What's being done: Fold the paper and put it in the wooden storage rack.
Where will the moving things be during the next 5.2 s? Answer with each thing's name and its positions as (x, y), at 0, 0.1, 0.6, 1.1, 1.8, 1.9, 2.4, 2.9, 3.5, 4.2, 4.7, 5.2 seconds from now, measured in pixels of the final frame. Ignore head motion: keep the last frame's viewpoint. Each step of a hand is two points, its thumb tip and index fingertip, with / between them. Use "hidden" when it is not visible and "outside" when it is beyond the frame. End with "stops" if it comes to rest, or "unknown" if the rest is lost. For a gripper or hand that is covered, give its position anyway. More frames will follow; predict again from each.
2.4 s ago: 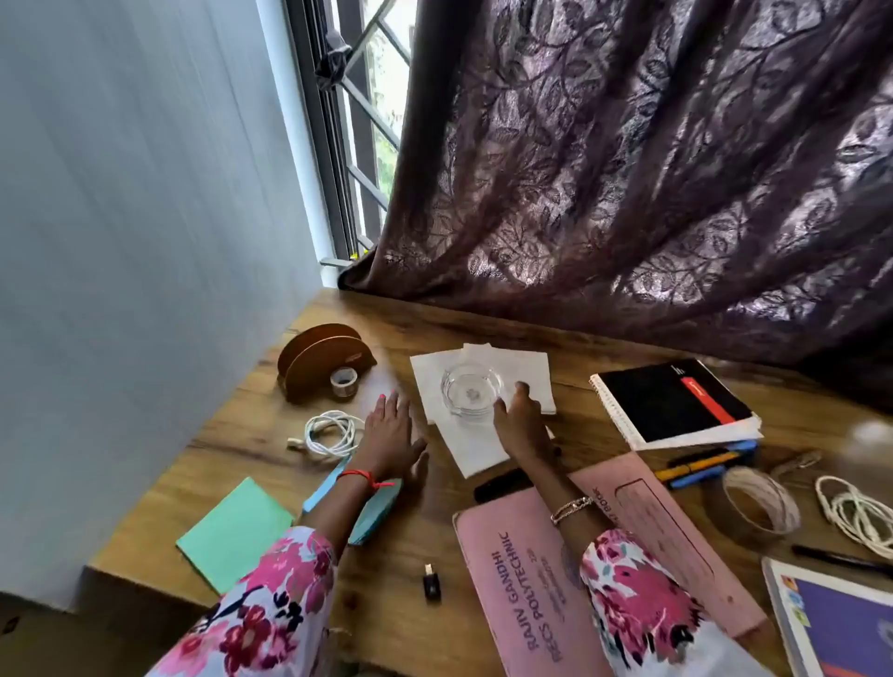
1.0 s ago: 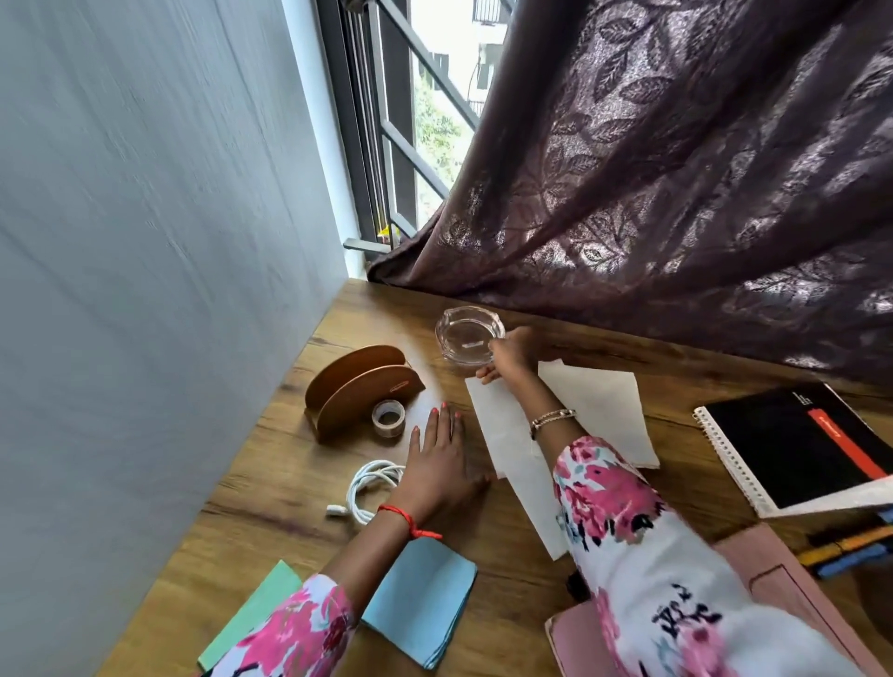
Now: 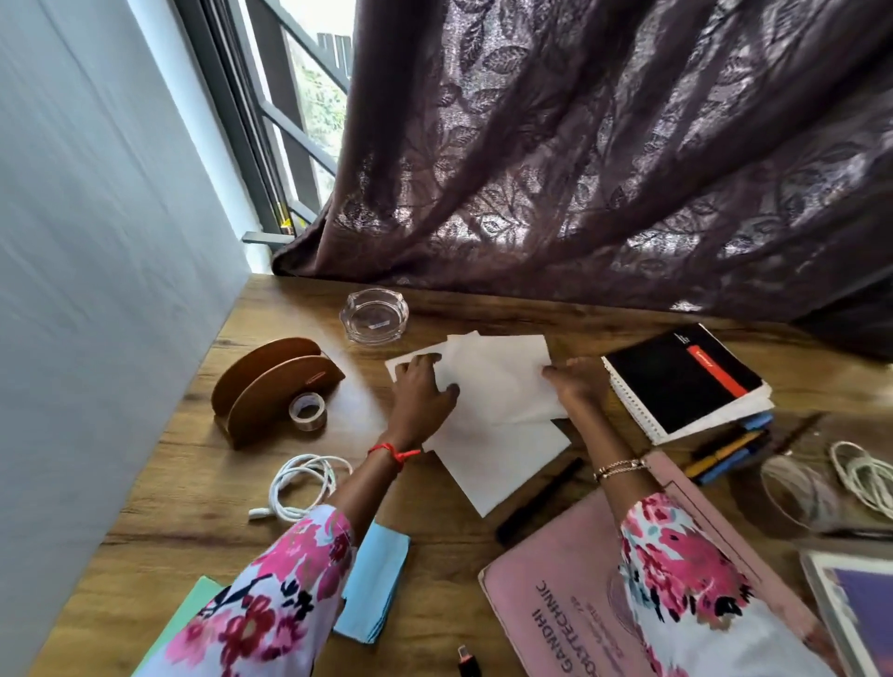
white paper napkins: (500, 377) (500, 377) (500, 381) (500, 356) (497, 432) (495, 434) (495, 436) (503, 414) (457, 388) (460, 391) (448, 379) (430, 348)
left hand: (452, 384)/(434, 354) (459, 382)/(441, 357) (453, 374)/(457, 382) (462, 351)/(470, 355) (444, 437)/(436, 439) (443, 439)/(427, 436) (456, 454)/(440, 456) (450, 425)/(443, 422) (416, 399)/(403, 401) (419, 389)/(412, 391) (411, 377)/(412, 374) (418, 349)/(421, 344)
right hand: (537, 366)/(550, 372) (543, 373)/(558, 372) (533, 375)/(546, 378) (522, 339)/(525, 351) (515, 404)/(525, 394) (513, 406)/(528, 395) (516, 415)/(532, 401) (520, 397)/(528, 384) (486, 366)/(499, 355) (486, 375)/(504, 365) (500, 348)/(506, 378) (485, 350)/(471, 411)

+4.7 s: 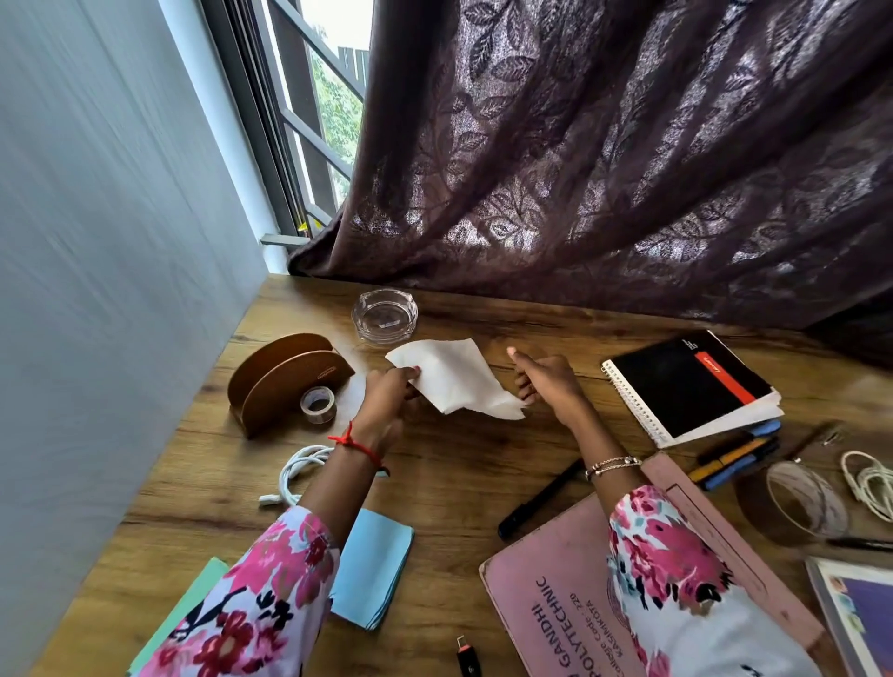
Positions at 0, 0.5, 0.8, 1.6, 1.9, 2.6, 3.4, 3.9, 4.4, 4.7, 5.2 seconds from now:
white paper napkins: (455, 377) (438, 346) (449, 348) (466, 385) (467, 390) (471, 391) (467, 411) (467, 408) (468, 393) (454, 392) (381, 345)
left hand: (419, 374)/(419, 370) (426, 346)/(429, 341) (427, 350)/(430, 342) (403, 369)/(409, 361) (403, 374)/(412, 370) (401, 391)/(412, 380) (388, 398)/(399, 391) (402, 396)/(401, 381) (396, 378)/(409, 378) (392, 403)/(398, 391) (320, 384)/(329, 376)
right hand: (506, 349)/(512, 379) (491, 348)/(477, 409) (488, 361)/(480, 363) (513, 375)/(510, 374) (518, 383)/(514, 380) (522, 387)/(523, 377) (533, 393)/(525, 387) (521, 391)/(523, 377) (530, 385)/(516, 368) (512, 380)/(509, 368) (440, 348)/(443, 345)

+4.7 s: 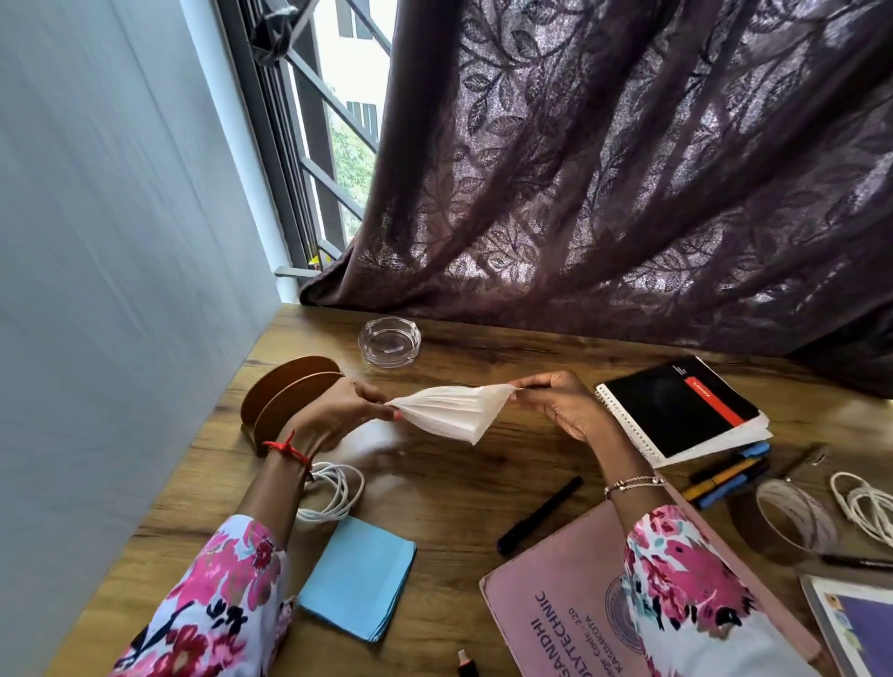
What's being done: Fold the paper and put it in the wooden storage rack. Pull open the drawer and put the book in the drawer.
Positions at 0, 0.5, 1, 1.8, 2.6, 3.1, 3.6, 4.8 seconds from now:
white paper napkins: (455, 410) (388, 365) (295, 340) (299, 368) (292, 373) (281, 374) stops
left hand: (397, 421)/(402, 410) (331, 400)/(339, 394) (229, 383)/(226, 374) (249, 430)/(241, 423) (242, 438)/(228, 422) (249, 434)/(222, 398) (285, 461)/(239, 418) outside
right hand: (509, 400)/(507, 389) (442, 369)/(445, 366) (356, 343)/(360, 335) (356, 365)/(357, 360) (348, 373)/(348, 363) (358, 380)/(345, 352) (396, 435)/(405, 408) outside

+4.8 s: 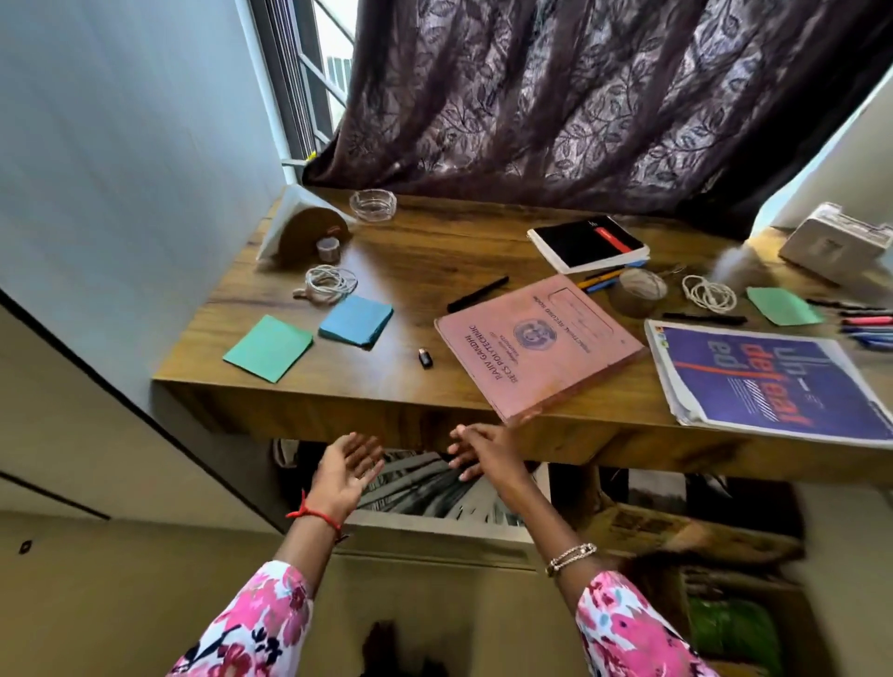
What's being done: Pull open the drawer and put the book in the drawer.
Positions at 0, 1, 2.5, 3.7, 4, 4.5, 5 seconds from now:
wooden desk drawer: (398, 426) (411, 435) (401, 477) (386, 575) (382, 600) (384, 593) (384, 586)
left hand: (359, 437)/(374, 435) (336, 428)/(369, 428) (386, 513)/(380, 485) outside outside outside (359, 672)/(368, 625)
right hand: (459, 427)/(450, 436) (510, 444)/(487, 438) (408, 484)/(413, 486) outside outside outside outside

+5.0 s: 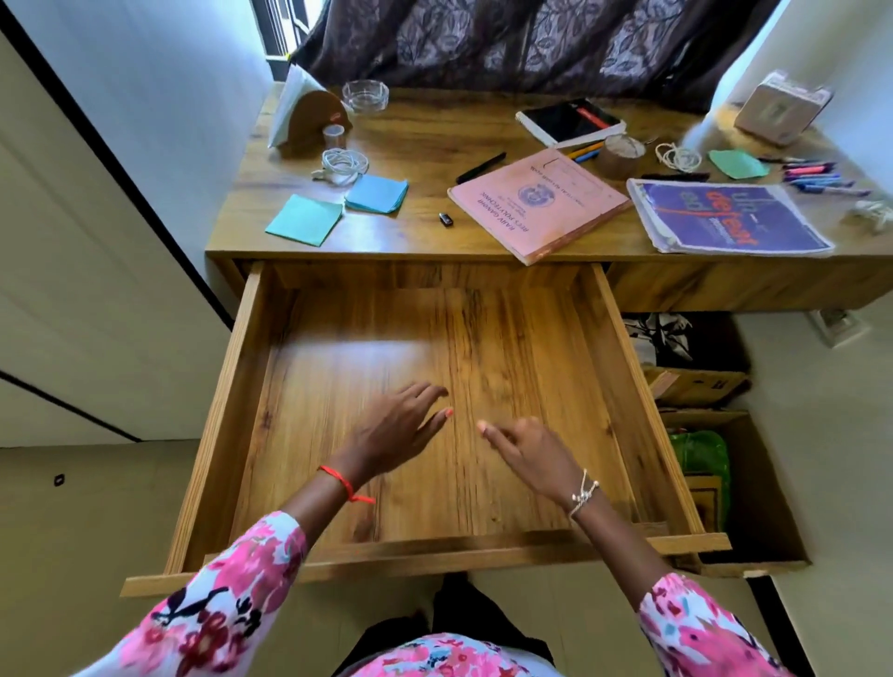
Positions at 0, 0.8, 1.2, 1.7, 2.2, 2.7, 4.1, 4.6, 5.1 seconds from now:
pink record book: (537, 201) (536, 203) (535, 207) (525, 223) (508, 237) (443, 300) (348, 368) (347, 367) (348, 361)
left hand: (449, 409)/(447, 389) (534, 247)/(531, 259) (538, 247)/(537, 254) (529, 258)/(504, 233) (471, 272)/(463, 238) (334, 271)/(350, 277) (337, 426)/(328, 367) (333, 429)/(322, 376) (328, 416)/(311, 365)
right hand: (478, 425)/(493, 453) (572, 220)/(567, 235) (586, 214)/(576, 230) (587, 203)/(599, 200) (585, 181)/(578, 201) (518, 267)/(511, 268) (385, 431)/(386, 437) (370, 428)/(378, 383) (376, 416)/(375, 373)

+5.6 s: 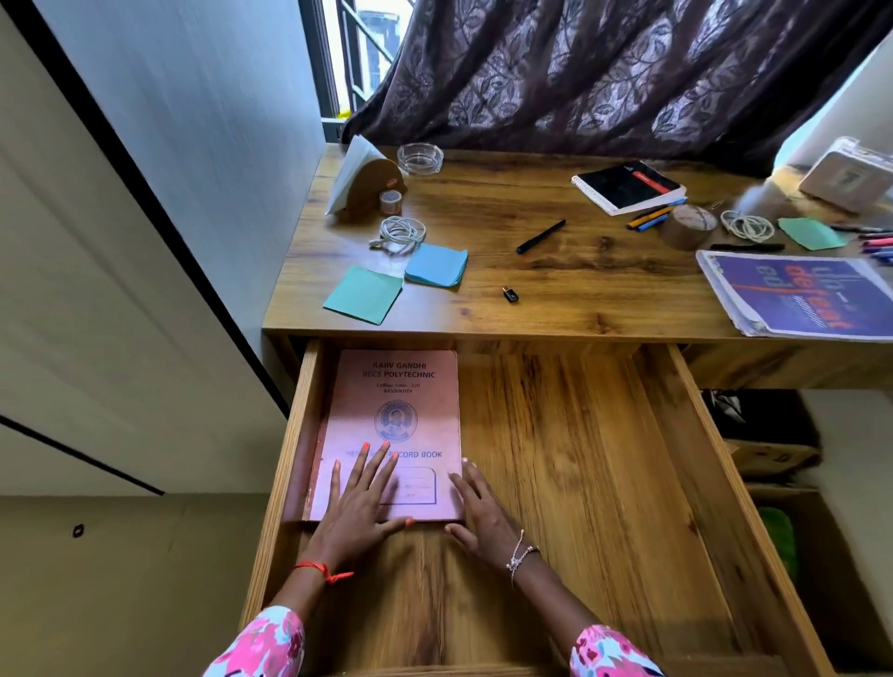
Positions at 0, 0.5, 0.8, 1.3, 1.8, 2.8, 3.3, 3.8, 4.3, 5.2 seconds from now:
pink record book: (391, 431) (371, 404) stops
purple 'undefeated' notebook: (802, 296) (802, 296) (802, 296) (802, 296) (785, 298) (734, 316) (742, 316) (662, 357) (568, 445) (546, 446)
left hand: (417, 518)/(387, 445) (557, 478)/(549, 416) (706, 466)/(691, 414) (848, 421)/(817, 383) (769, 311)/(738, 307) (729, 276)/(703, 291) (751, 289)/(741, 287) (671, 375)/(656, 365) (538, 475)/(512, 455) (514, 471)/(478, 410)
right hand: (445, 519)/(451, 465) (613, 485)/(625, 446) (772, 483)/(772, 446) outside outside (863, 279)/(879, 291) (868, 265)/(875, 267) (772, 282)/(759, 274) (684, 377)/(671, 366) (645, 438)/(659, 391)

